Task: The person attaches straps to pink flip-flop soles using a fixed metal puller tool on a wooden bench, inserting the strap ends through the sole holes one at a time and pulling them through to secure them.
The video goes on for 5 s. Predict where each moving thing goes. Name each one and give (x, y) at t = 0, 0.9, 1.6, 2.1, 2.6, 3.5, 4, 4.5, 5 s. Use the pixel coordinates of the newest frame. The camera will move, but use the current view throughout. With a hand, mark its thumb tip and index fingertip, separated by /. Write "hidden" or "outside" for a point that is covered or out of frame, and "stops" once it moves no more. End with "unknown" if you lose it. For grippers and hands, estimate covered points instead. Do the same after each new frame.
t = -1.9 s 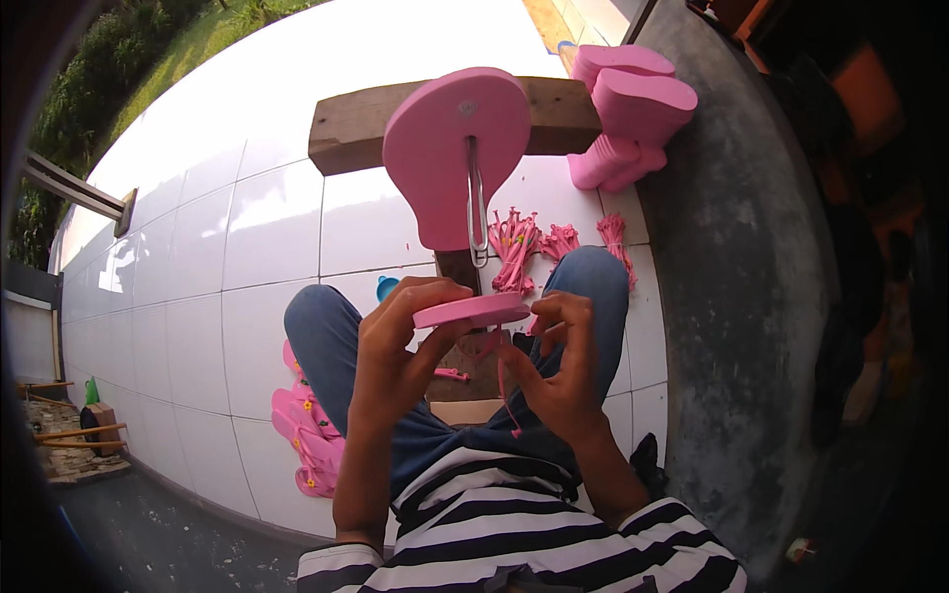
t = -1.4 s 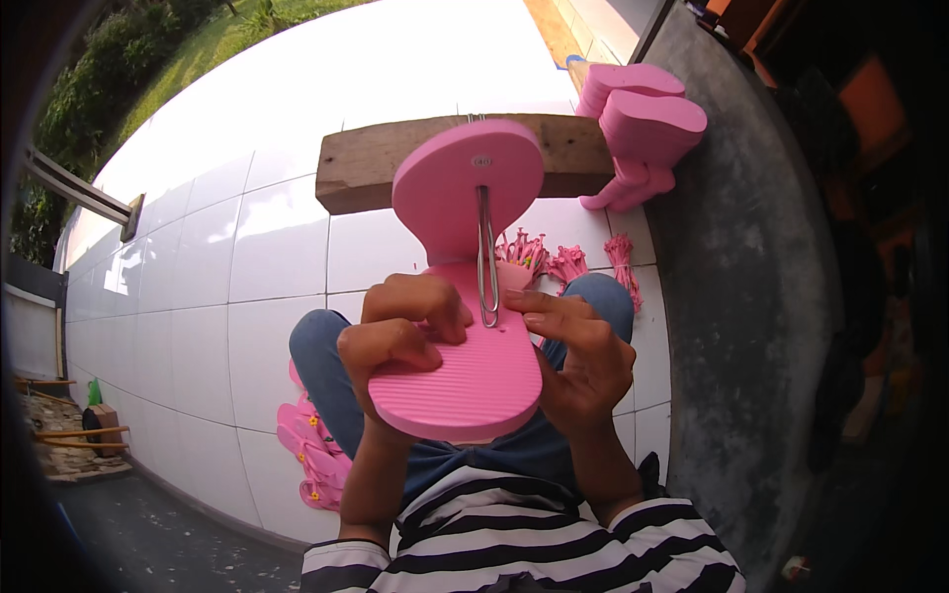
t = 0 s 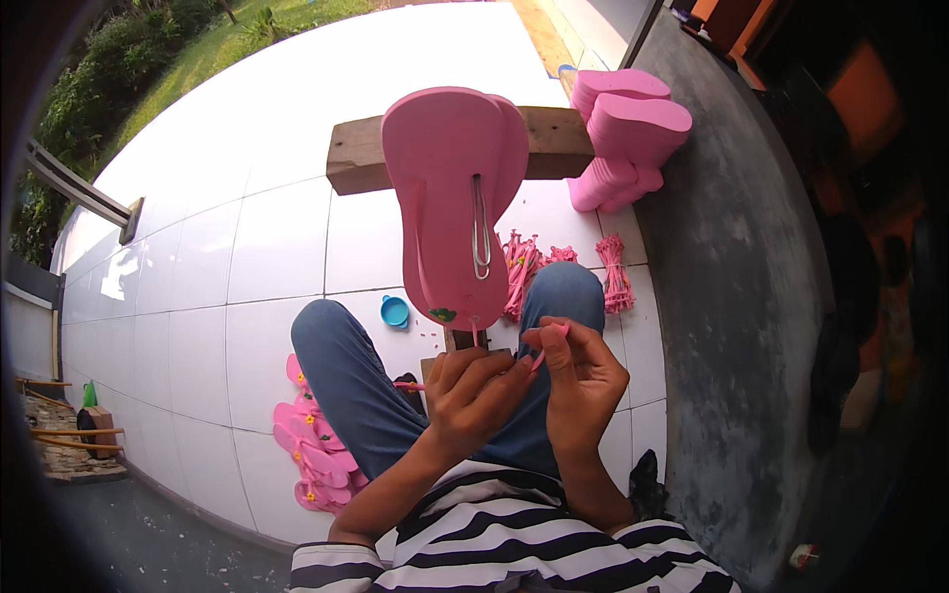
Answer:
pink flip-flop with green flower: (449, 208) (452, 205) (456, 208) (451, 209) (446, 225) (447, 220) (442, 189) (454, 243) (490, 387)
left hand: (523, 381)/(523, 366) (442, 183)/(413, 147) (448, 177)/(412, 147) (432, 167)/(410, 144) (452, 218)/(406, 175) (456, 210)/(421, 166) (452, 183)/(408, 152) (459, 228)/(423, 186) (508, 402)/(450, 356)
right hand: (545, 335)/(542, 327) (502, 264)/(474, 295) (494, 261)/(475, 284) (499, 252)/(482, 292) (506, 265)/(479, 286) (490, 267)/(476, 280) (493, 233)/(467, 243) (533, 235)/(523, 189) (507, 429)/(518, 365)

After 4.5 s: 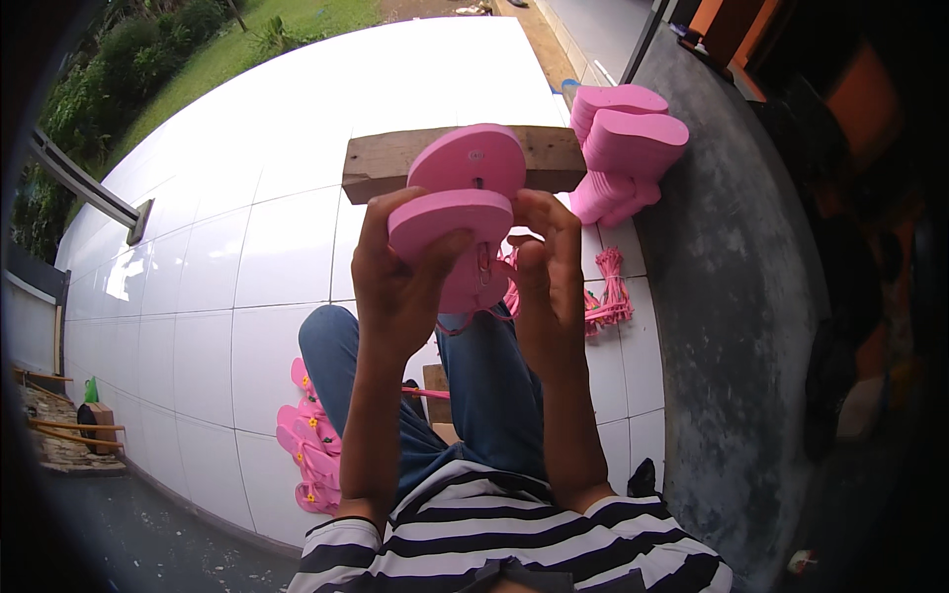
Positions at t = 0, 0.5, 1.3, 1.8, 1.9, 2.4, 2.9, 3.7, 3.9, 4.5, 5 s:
pink flip-flop with green flower: (460, 249) (487, 369) (443, 368) (604, 260) (603, 247) (566, 348) stops
pink flip-flop sole: (469, 163) (469, 163) (469, 163) (469, 163) (469, 163) (469, 163) (469, 163) (464, 195) (466, 197) (474, 268) (489, 270)
pink strap with yellow flower: (426, 393) (426, 393) (426, 393) (425, 394) (412, 394) (437, 360) (531, 358) (493, 269) (492, 255) hidden hidden
left hand: (464, 234)/(432, 196) (505, 393)/(453, 349) (385, 325)/(391, 312) (445, 398)/(436, 385) (446, 395)/(440, 387) (409, 365)/(401, 357) (484, 401)/(472, 391) (473, 156)/(463, 138) (475, 171)/(470, 145) (473, 265)/(458, 243) (501, 272)/(484, 237)
right hand: (530, 241)/(522, 200) (503, 418)/(515, 360) (498, 381)/(494, 364) (674, 272)/(673, 261) (661, 263)/(658, 254) (639, 342)/(641, 338) (568, 321)/(538, 295) (505, 299)/(503, 278) (511, 277)/(508, 256) (467, 273)/(480, 239) (485, 287)/(485, 199)

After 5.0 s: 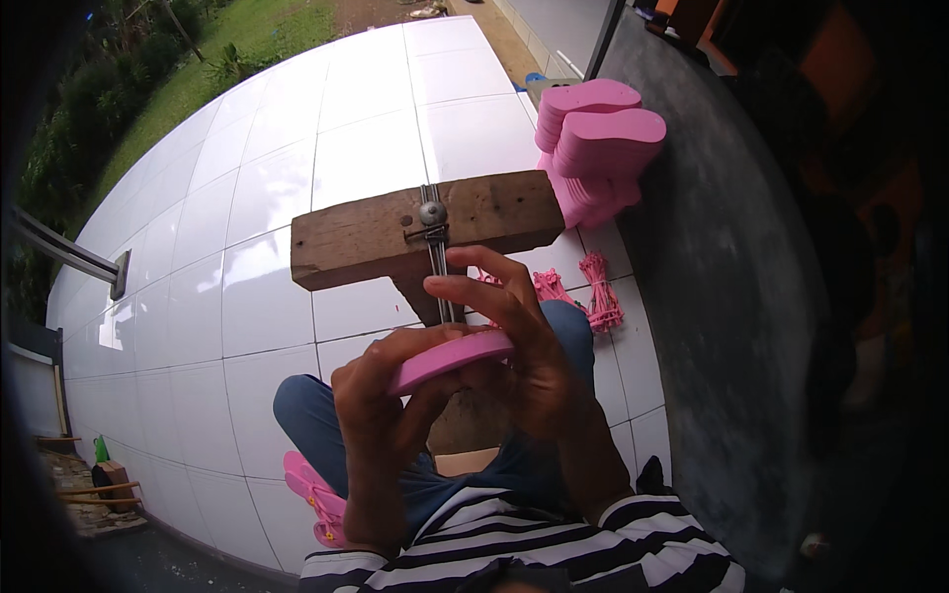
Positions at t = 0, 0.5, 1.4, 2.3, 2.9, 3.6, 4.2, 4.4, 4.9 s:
pink flip-flop sole: (452, 360) (475, 409) (398, 406) (482, 389) (464, 230) (460, 239) stops
pink strap with yellow flower: hidden hidden (421, 464) (446, 428) (465, 399) (460, 365) (465, 378) stops
left hand: (465, 366)/(441, 331) (512, 433)/(476, 397) (387, 411)/(349, 398) (459, 410)/(425, 393) (414, 254)/(386, 263) (466, 415)/(465, 389) (465, 421)/(453, 404) (461, 430)/(452, 406) (449, 468)/(437, 446)
right hand: (448, 391)/(435, 292) (496, 443)/(445, 382) (485, 449)/(420, 460) (472, 404)/(493, 365) (449, 266)/(558, 213) (467, 412)/(466, 399) (488, 432)/(488, 436) (487, 436)/(473, 443) (528, 391)/(514, 379)

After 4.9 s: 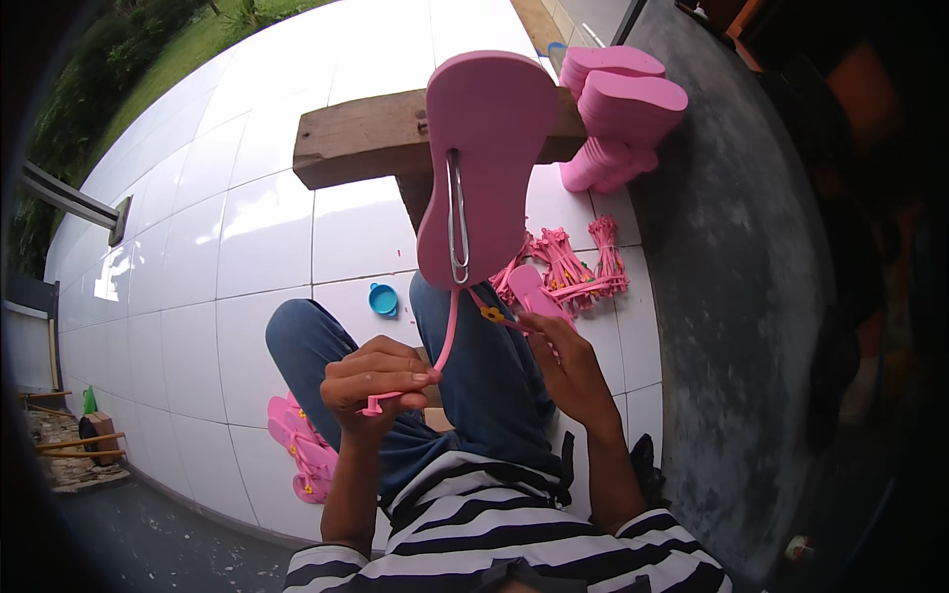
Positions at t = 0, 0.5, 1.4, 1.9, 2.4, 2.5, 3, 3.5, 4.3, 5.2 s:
pink flip-flop sole: (482, 163) (482, 163) (492, 164) (504, 209) (523, 421) (500, 382) (435, 348) (447, 319) (419, 281) (419, 167)
pink strap with yellow flower: (467, 319) (469, 341) (471, 288) (460, 330) (478, 519) (469, 496) (527, 463) (476, 386) (453, 353) (498, 336)
left hand: (444, 406)/(434, 379) (489, 368)/(482, 339) (486, 163)/(451, 154) (463, 211)/(493, 174) (520, 433)/(510, 358) (491, 399)/(500, 343) (416, 295)/(422, 279) (445, 337)/(433, 293) (457, 285)/(386, 243) (464, 340)/(478, 324)
right hand: (535, 334)/(520, 323) (491, 355)/(480, 326) (475, 269)/(475, 240) (491, 237)/(509, 131) (470, 424)/(488, 361) (459, 403)/(490, 318) (425, 357)/(448, 350) (480, 356)/(499, 334) (479, 311)/(501, 280) (503, 337)/(501, 329)

